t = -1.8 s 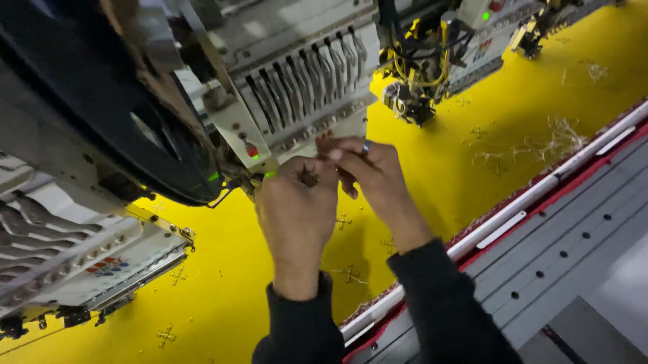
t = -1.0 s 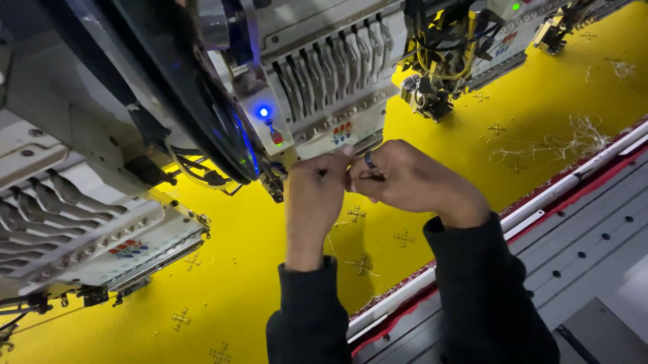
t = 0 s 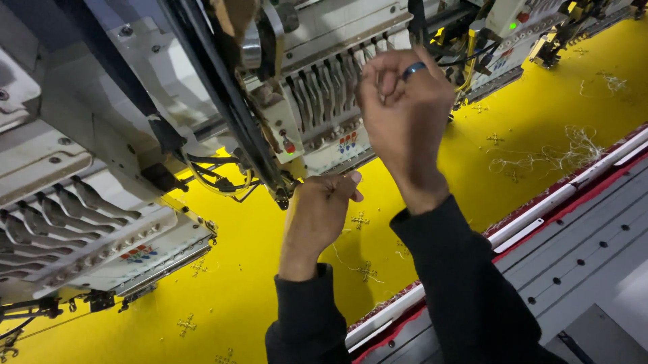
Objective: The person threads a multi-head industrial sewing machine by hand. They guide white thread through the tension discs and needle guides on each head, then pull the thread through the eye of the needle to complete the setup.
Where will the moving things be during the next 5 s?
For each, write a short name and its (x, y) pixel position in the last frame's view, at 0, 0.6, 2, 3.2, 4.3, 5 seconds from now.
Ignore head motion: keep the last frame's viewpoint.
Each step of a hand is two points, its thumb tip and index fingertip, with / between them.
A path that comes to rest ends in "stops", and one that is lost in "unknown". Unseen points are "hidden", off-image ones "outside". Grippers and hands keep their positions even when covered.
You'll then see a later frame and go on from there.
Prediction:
thin white thread: (357, 142) (361, 162) (357, 165) (359, 134) (354, 134) (367, 182)
left hand: (355, 175)/(362, 204) (363, 175)/(366, 179) (359, 169)/(357, 167) (346, 148)/(356, 139) (346, 147)/(351, 139) (366, 183)/(353, 193)
right hand: (371, 69)/(369, 72) (379, 159)/(369, 162) (370, 157)/(379, 170) (372, 132)/(361, 129) (366, 130)/(358, 127) (380, 180)/(376, 190)

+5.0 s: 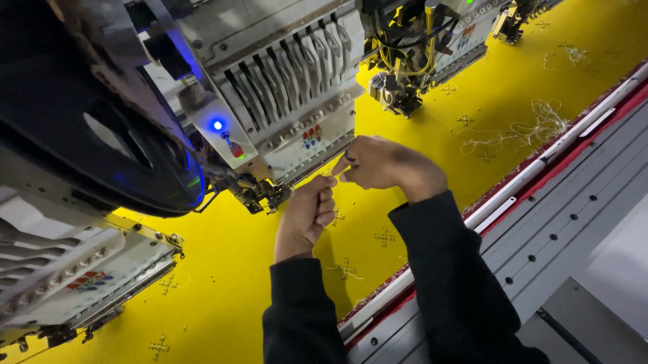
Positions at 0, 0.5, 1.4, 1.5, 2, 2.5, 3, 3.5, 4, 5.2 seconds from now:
thin white thread: (335, 177) (325, 165) (323, 166) (320, 166) (319, 167) (322, 171) (322, 167) (326, 190) (322, 182) (321, 179)
left hand: (335, 178)/(322, 190) (325, 174)/(322, 183) (316, 171)/(317, 190) (315, 171)/(313, 193) (316, 170)/(309, 191) (322, 181)/(316, 193) (319, 177)/(330, 185) (324, 191)/(323, 197) (312, 183)/(312, 190) (321, 184)/(321, 174)
right hand: (348, 174)/(345, 185) (334, 146)/(357, 154) (328, 147)/(350, 160) (326, 149)/(344, 160) (324, 150)/(335, 160) (323, 155)/(331, 160) (320, 152)/(337, 161) (333, 184)/(334, 189) (328, 180)/(327, 178) (329, 173)/(332, 167)

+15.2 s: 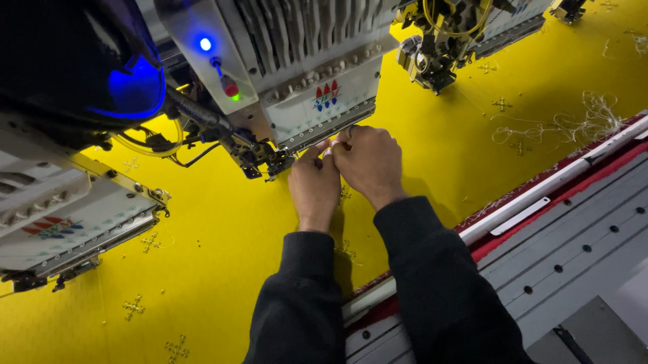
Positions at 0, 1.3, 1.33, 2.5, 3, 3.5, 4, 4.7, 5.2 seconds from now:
left hand: (331, 154)/(331, 141) (331, 154)/(331, 141) (331, 154)/(331, 141) (330, 154)/(329, 149) (336, 161)/(333, 155) (332, 157)/(327, 149) stops

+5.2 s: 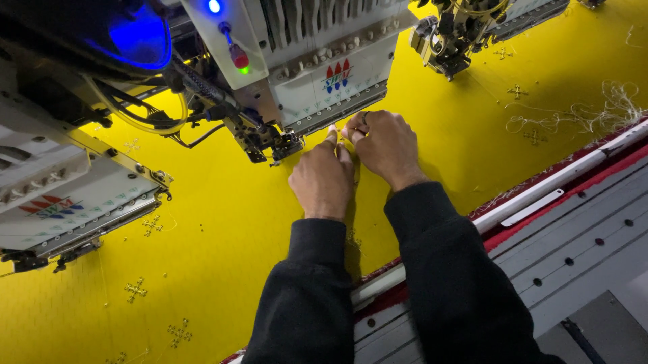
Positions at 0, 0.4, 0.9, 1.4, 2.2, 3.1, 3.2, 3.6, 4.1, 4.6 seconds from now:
left hand: (340, 145)/(334, 136) (340, 145)/(335, 135) (341, 145)/(336, 136) (340, 145)/(335, 136) (339, 146)/(333, 137) (336, 143)/(331, 132) (336, 143)/(330, 133) (334, 142)/(329, 130) (329, 140)/(330, 133) (322, 140)/(329, 136)

